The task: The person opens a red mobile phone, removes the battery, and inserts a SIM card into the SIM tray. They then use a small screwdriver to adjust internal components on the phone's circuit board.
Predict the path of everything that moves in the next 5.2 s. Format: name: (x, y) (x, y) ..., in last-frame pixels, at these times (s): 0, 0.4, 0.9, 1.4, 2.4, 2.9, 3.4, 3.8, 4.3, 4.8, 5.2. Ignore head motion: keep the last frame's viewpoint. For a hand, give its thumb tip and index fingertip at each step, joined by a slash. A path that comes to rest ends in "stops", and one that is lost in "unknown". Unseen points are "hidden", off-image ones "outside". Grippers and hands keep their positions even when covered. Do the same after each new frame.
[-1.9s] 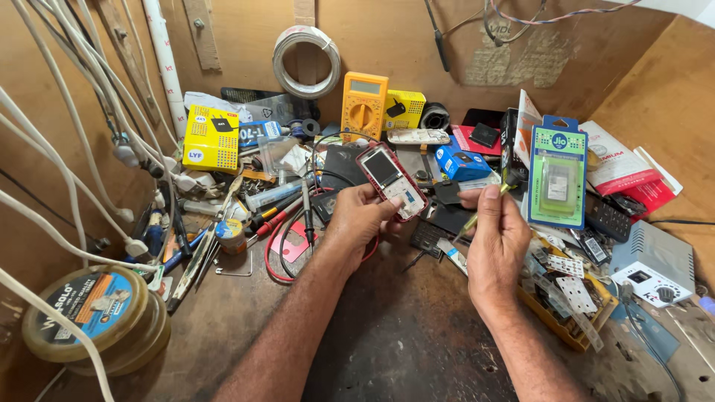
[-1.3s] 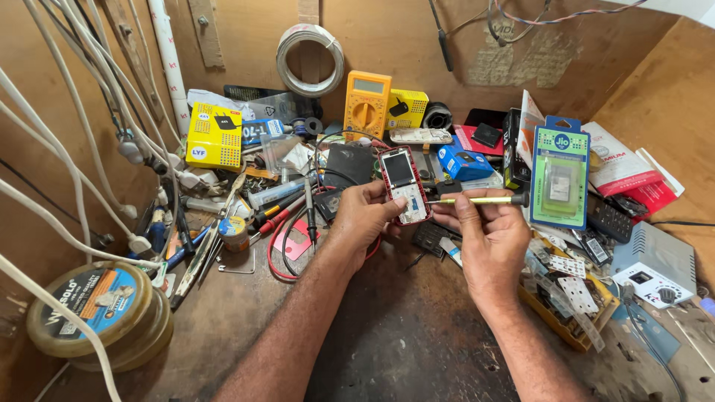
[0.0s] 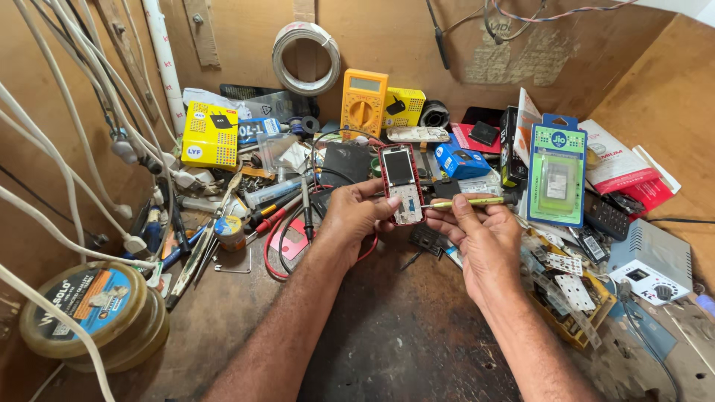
small yellow screwdriver: (471, 202) (472, 203) (471, 203) (455, 212) (442, 222) (435, 232) (455, 221) (456, 218) (452, 221) (448, 217) (466, 205)
left hand: (399, 201)/(401, 184) (400, 199)/(400, 185) (397, 196)/(397, 188) (390, 186)/(399, 194) (394, 190)/(391, 197) (394, 189)/(392, 197) (400, 190)/(398, 195) (381, 166)/(394, 184) (376, 175)/(383, 171) (387, 172)/(401, 180) (363, 165)/(393, 168)
right hand: (460, 197)/(452, 198) (460, 197)/(452, 198) (446, 201)/(449, 196) (425, 212)/(430, 210) (419, 214)/(427, 209) (415, 220)/(424, 213) (429, 212)/(434, 208) (428, 212)/(433, 206) (420, 217)/(425, 210) (418, 218)/(421, 217) (448, 202)/(442, 203)

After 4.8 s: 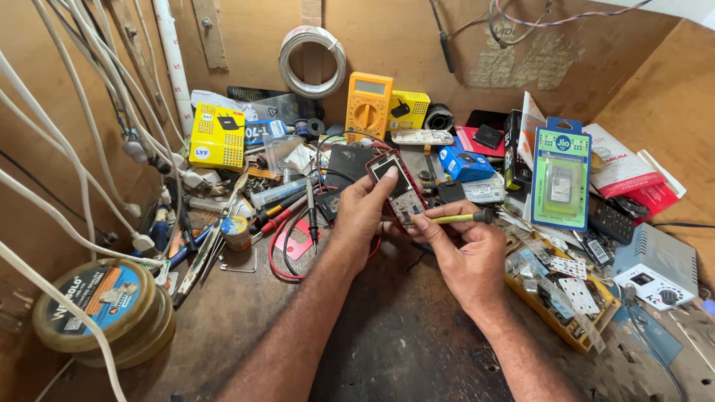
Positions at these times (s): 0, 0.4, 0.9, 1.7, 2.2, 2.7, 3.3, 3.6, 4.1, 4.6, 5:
red mobile phone: (398, 190) (396, 190) (406, 193) (412, 197) (420, 208) (419, 198) (412, 189) (413, 191) (412, 189) (412, 190) (407, 186)
small yellow screwdriver: (452, 219) (470, 206) (477, 207) (484, 206) (491, 202) (495, 203) (467, 218) (460, 224) (461, 222) (445, 237) (488, 213)
left hand: (392, 173)/(406, 181) (368, 167)/(398, 170) (399, 174)/(403, 175) (409, 180)/(400, 180) (415, 192)/(428, 189) (406, 195)/(403, 165) (405, 195)/(397, 165) (404, 194)/(396, 168) (404, 193)/(394, 169) (404, 188)/(399, 176) (398, 192)/(387, 169)
right hand: (422, 220)/(425, 219) (453, 204)/(447, 204) (452, 203)/(451, 200) (459, 202)/(460, 199) (465, 194)/(465, 190) (464, 198)/(470, 193) (438, 213)/(444, 208) (432, 213)/(438, 207) (435, 212)/(440, 207) (423, 219)/(430, 212) (459, 206)/(465, 201)

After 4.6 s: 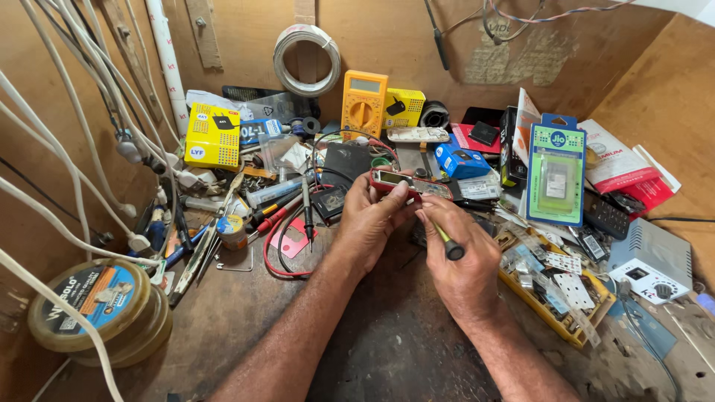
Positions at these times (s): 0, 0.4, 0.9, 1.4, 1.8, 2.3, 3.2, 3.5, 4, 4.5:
red mobile phone: (410, 186) (405, 182) (405, 184) (406, 189) (405, 188) (406, 186) (406, 188) (404, 190) (393, 204) (403, 213)
small yellow screwdriver: (442, 232) (485, 209) (471, 209) (472, 208) (476, 207) (466, 214) (458, 216) (471, 209) (490, 205) (485, 206)
left hand: (402, 184)/(396, 173) (396, 188)/(385, 165) (400, 192)/(388, 165) (399, 194)/(386, 161) (399, 195)/(387, 162) (400, 190)/(385, 164) (401, 186)/(385, 168) (393, 180)/(391, 170) (375, 180)/(396, 184) (425, 219)/(391, 181)
right hand: (421, 215)/(427, 208) (456, 201)/(462, 197) (444, 205)/(449, 200) (442, 209)/(442, 204) (445, 207)/(443, 203) (438, 209)/(442, 200) (434, 207)/(438, 198) (443, 203)/(446, 196) (463, 198)/(462, 195) (459, 200)/(462, 194)

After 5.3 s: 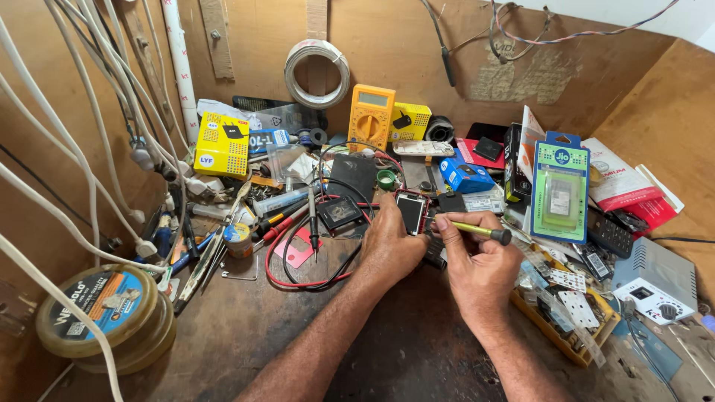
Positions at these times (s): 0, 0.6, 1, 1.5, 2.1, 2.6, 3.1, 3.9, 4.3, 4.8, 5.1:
red mobile phone: (409, 227) (408, 227) (408, 227) (407, 228) (407, 228) (406, 230) (406, 230) (390, 215) (413, 217) (416, 206) (415, 207)
small yellow screwdriver: (469, 228) (479, 225) (472, 224) (470, 223) (463, 222) (454, 219) (470, 217) (503, 213) (474, 218) (467, 218) (460, 220)
left hand: (428, 234)/(395, 208) (418, 237)/(395, 206) (416, 235)/(396, 206) (414, 237)/(396, 207) (420, 232)/(395, 207) (416, 237)/(391, 211) (411, 237)/(387, 205) (419, 207)/(403, 199) (389, 190)/(403, 192) (401, 199)/(401, 187) (402, 199)/(400, 185)
right hand: (443, 221)/(448, 221) (450, 216)/(452, 216) (447, 215)/(451, 218) (442, 216)/(446, 218) (437, 215)/(443, 215) (429, 212)/(435, 215) (443, 210)/(446, 213) (491, 206)/(479, 215) (467, 213)/(456, 229) (453, 212)/(446, 236) (448, 212)/(441, 242)

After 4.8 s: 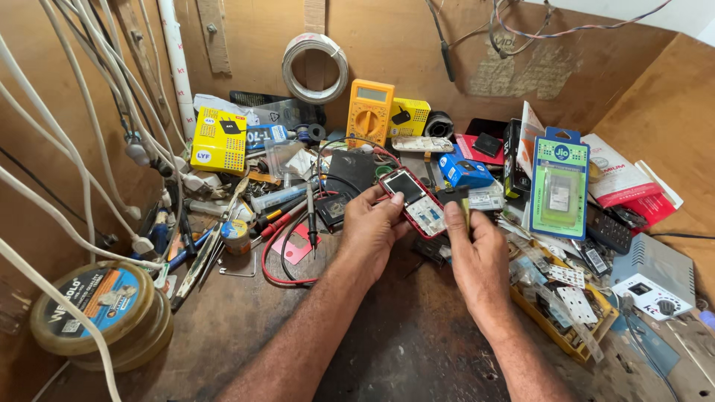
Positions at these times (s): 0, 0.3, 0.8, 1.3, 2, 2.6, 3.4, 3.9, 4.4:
red mobile phone: (414, 202) (414, 203) (403, 206) (390, 207) (389, 211) (388, 212) (390, 213) (387, 212) (380, 200)
small yellow screwdriver: (466, 214) (459, 216) (488, 223) (474, 211) (461, 217) (461, 216) (465, 214) (464, 216) (473, 213)
left hand: (400, 195)/(400, 183) (400, 195)/(399, 181) (387, 191)/(396, 187) (412, 200)/(401, 192) (409, 206)/(380, 194) (408, 208)/(381, 195) (413, 212)/(382, 196) (409, 205)/(378, 195) (397, 192)/(370, 181)
right hand: (452, 208)/(445, 232) (447, 208)/(439, 238) (495, 200)/(466, 218) (467, 206)/(460, 207) (441, 216)/(438, 217) (441, 216)/(438, 217) (449, 210)/(444, 214) (454, 211)/(444, 213) (463, 211)/(448, 226)

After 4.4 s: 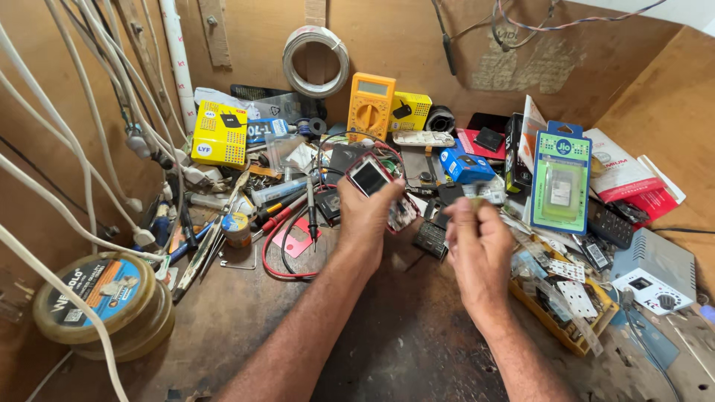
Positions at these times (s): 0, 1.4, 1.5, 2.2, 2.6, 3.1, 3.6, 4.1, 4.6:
red mobile phone: (380, 192) (379, 218) stops
small yellow screwdriver: (474, 205) (443, 232) (435, 240) (457, 187) (458, 201) (446, 206) (452, 205) stops
left hand: (398, 184)/(370, 173) (396, 234)/(385, 185) (395, 234)/(382, 186) (391, 235)/(384, 186) (391, 236)/(384, 192) (388, 236)/(382, 185) (388, 234)/(384, 193) (391, 234)/(384, 192) (390, 234)/(381, 186)
right hand: (463, 203)/(448, 219) (406, 244)/(430, 242) (397, 266)/(427, 256) (463, 171)/(440, 184) (429, 201)/(429, 199) (420, 204)/(420, 202) (427, 200)/(426, 202) (431, 200)/(430, 200) (424, 197)/(426, 202)

